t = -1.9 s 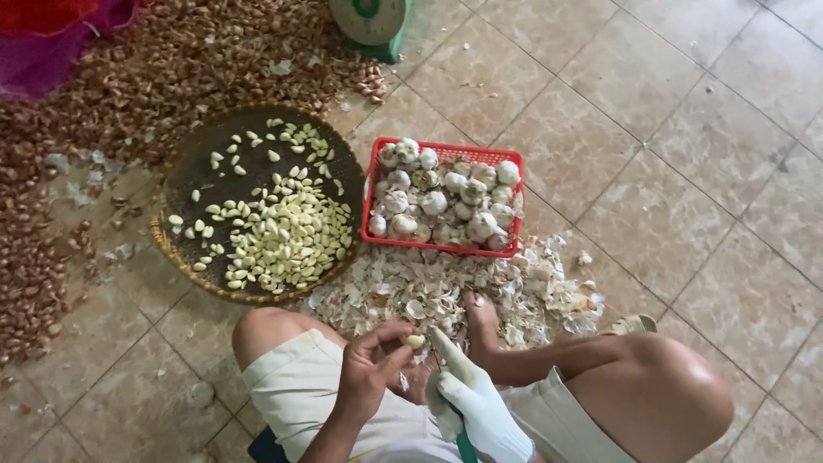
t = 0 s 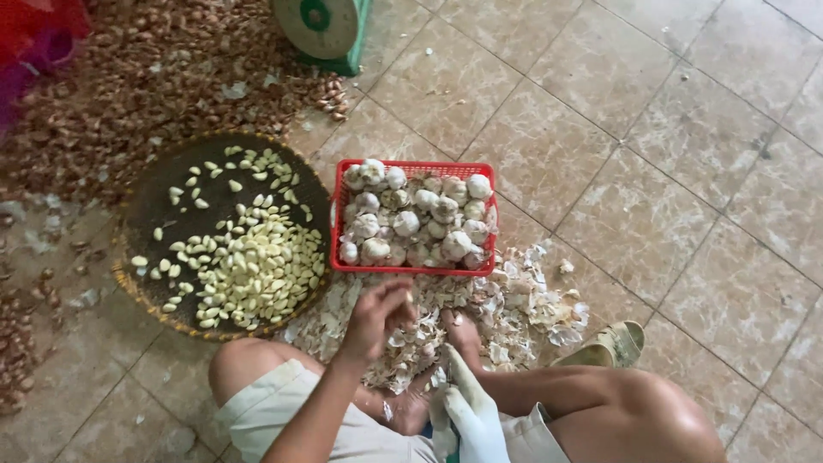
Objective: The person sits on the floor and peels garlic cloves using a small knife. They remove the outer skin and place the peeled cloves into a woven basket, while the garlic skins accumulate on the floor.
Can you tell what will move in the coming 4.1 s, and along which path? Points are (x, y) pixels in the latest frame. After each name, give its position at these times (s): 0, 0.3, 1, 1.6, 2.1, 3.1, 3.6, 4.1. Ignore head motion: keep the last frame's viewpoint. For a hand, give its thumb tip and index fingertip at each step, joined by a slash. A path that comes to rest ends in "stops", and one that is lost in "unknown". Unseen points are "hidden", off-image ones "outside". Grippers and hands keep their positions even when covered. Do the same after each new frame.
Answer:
small knife with green handle: (449, 418) (435, 435) (427, 453) (423, 451) (429, 462) outside outside (432, 454)
garlic clove: (408, 297) (406, 369) (399, 391) (390, 397) (379, 382) (377, 410) (383, 400) (371, 371)
left hand: (404, 293)/(412, 290) (396, 366)/(398, 359) (397, 392)/(393, 383) (395, 409)/(390, 390) (376, 387)/(378, 370) (374, 414)/(378, 408) (391, 407)/(381, 397) (367, 383)/(374, 367)
right hand: (447, 391)/(446, 351) (429, 401)/(430, 357) (420, 409)/(421, 374) (414, 401)/(405, 377) (415, 412)/(419, 360) (398, 433)/(389, 389) (404, 422)/(397, 382) (422, 404)/(418, 366)

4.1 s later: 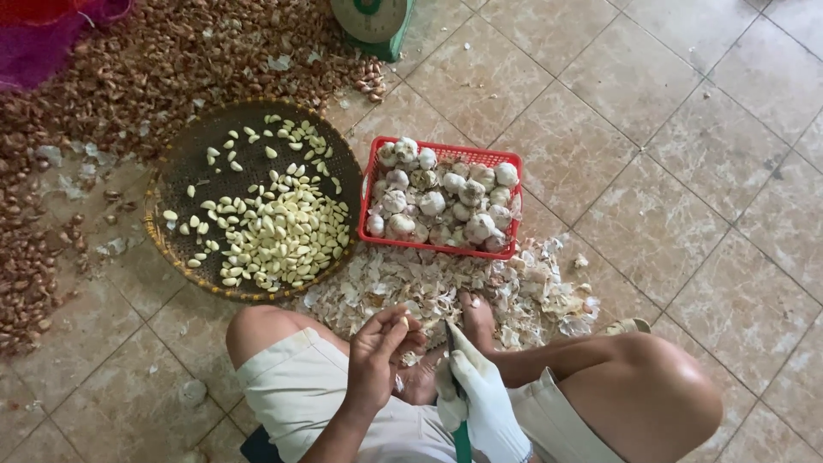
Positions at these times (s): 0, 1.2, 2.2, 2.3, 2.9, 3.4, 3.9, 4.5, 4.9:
small knife with green handle: (458, 401) (447, 418) (448, 405) (449, 405) (443, 411) (450, 413) (445, 411) stops
garlic clove: (408, 318) (411, 334) (413, 343) (411, 344) (413, 343) (408, 342) (411, 341) (417, 337) (405, 330)
left hand: (404, 327)/(410, 315) (415, 343)/(410, 327) (415, 353)/(416, 343) (413, 354)/(412, 344) (414, 353)/(414, 339) (406, 349)/(407, 335) (408, 347)/(407, 337) (415, 342)/(421, 331) (398, 331)/(409, 326)
right hand: (453, 352)/(447, 324) (432, 372)/(425, 334) (437, 380)/(421, 343) (444, 372)/(426, 338) (425, 389)/(424, 337) (438, 364)/(435, 330) (433, 371)/(421, 337) (434, 367)/(422, 336) (440, 360)/(437, 326)

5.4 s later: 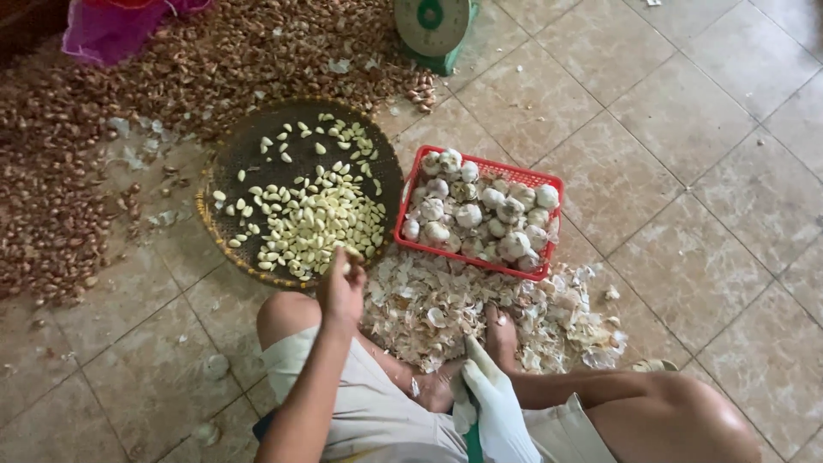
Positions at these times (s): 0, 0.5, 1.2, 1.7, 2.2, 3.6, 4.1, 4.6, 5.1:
small knife with green handle: (471, 414) (472, 415) (474, 419) (469, 424) (466, 421) (469, 417) (483, 400) (486, 376) (489, 353)
garlic clove: hidden (430, 323) (442, 337) (442, 343) (444, 342) (442, 343) hidden hidden hidden
white garlic bulb: (468, 216) (468, 216) (468, 216) (468, 216) (468, 216) (468, 216) (468, 216) (472, 211) (444, 259)
left hand: (352, 255)/(353, 260) (426, 322)/(427, 315) (438, 336)/(443, 327) (430, 336)/(435, 331) (445, 350)/(441, 339) (441, 348)/(436, 331) (381, 243)/(376, 227) (480, 227)/(476, 201) (461, 256)/(457, 252)
right hand: (466, 362)/(467, 337) (468, 362)/(468, 331) (472, 375)/(468, 338) (458, 383)/(450, 340) (455, 382)/(454, 340) (459, 369)/(460, 335) (483, 351)/(487, 328) unknown

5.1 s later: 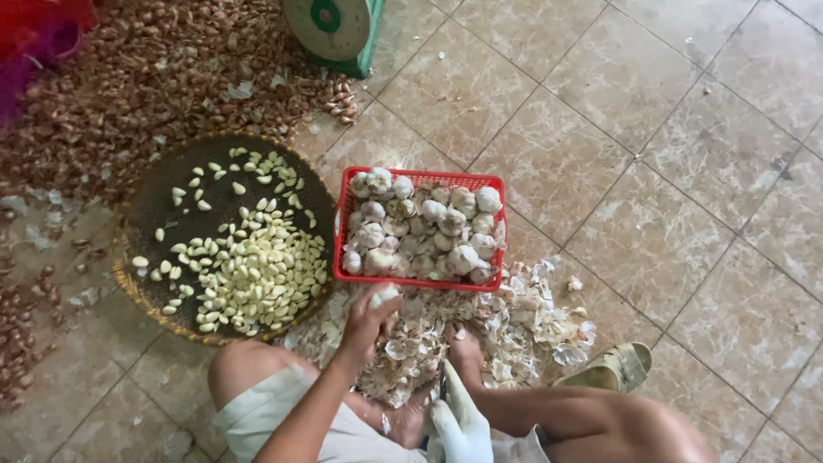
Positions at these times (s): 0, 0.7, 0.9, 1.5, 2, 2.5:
small knife with green handle: (437, 412) outside outside outside outside outside
white garlic bulb: (383, 300) (376, 410) (381, 413) (350, 423) (357, 425) (367, 423)
left hand: (398, 297)/(398, 286) (385, 402)/(393, 388) (376, 424)/(389, 376) (364, 405)/(352, 403) (352, 418)/(368, 391) (362, 419)/(376, 392)
right hand: (433, 406)/(440, 359) (409, 442)/(419, 384) (393, 458)/(406, 387) (403, 440)/(410, 390) outside/(387, 398) (382, 446)/(383, 397)

